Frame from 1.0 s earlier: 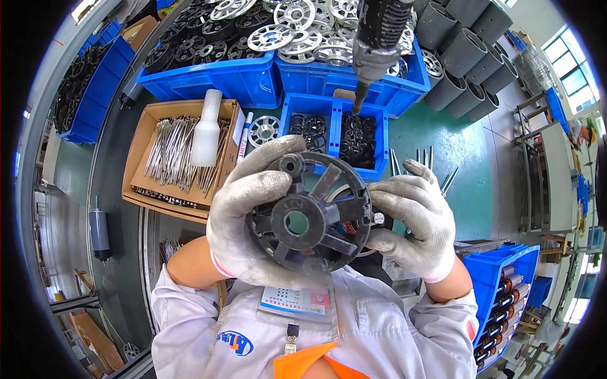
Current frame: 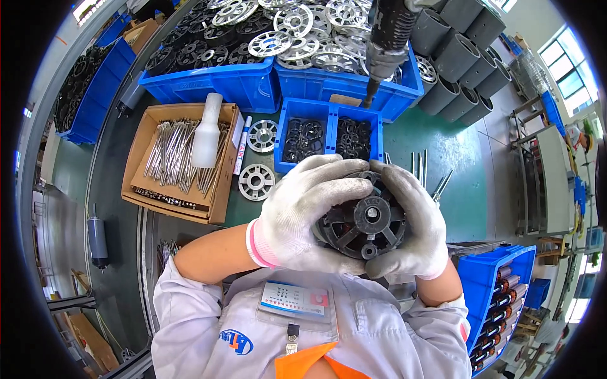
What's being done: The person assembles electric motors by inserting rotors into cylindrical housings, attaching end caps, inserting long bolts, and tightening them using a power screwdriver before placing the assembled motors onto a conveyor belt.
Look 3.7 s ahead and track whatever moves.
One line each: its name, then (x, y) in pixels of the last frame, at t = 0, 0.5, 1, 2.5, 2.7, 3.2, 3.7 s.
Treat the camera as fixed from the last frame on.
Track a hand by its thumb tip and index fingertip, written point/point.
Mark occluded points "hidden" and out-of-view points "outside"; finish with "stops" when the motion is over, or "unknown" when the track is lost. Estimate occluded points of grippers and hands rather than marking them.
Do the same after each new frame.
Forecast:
long steel bolt: hidden hidden hidden (196, 130) (286, 113) (369, 110) (400, 151)
long steel bolt with yellow wire: hidden hidden hidden (494, 199) (502, 216) (448, 276) (395, 242)
left hand: (355, 263)/(370, 184) (346, 240)/(358, 178) (304, 235)/(303, 169) (230, 156)/(239, 136) (330, 165)/(335, 146) (361, 166)/(362, 144) (372, 182)/(373, 164)
right hand: (366, 287)/(379, 170) (371, 242)/(377, 177) (412, 185)/(414, 182) (481, 212)/(509, 173) (499, 243)/(501, 203) (419, 288)/(422, 262) (365, 257)/(357, 251)

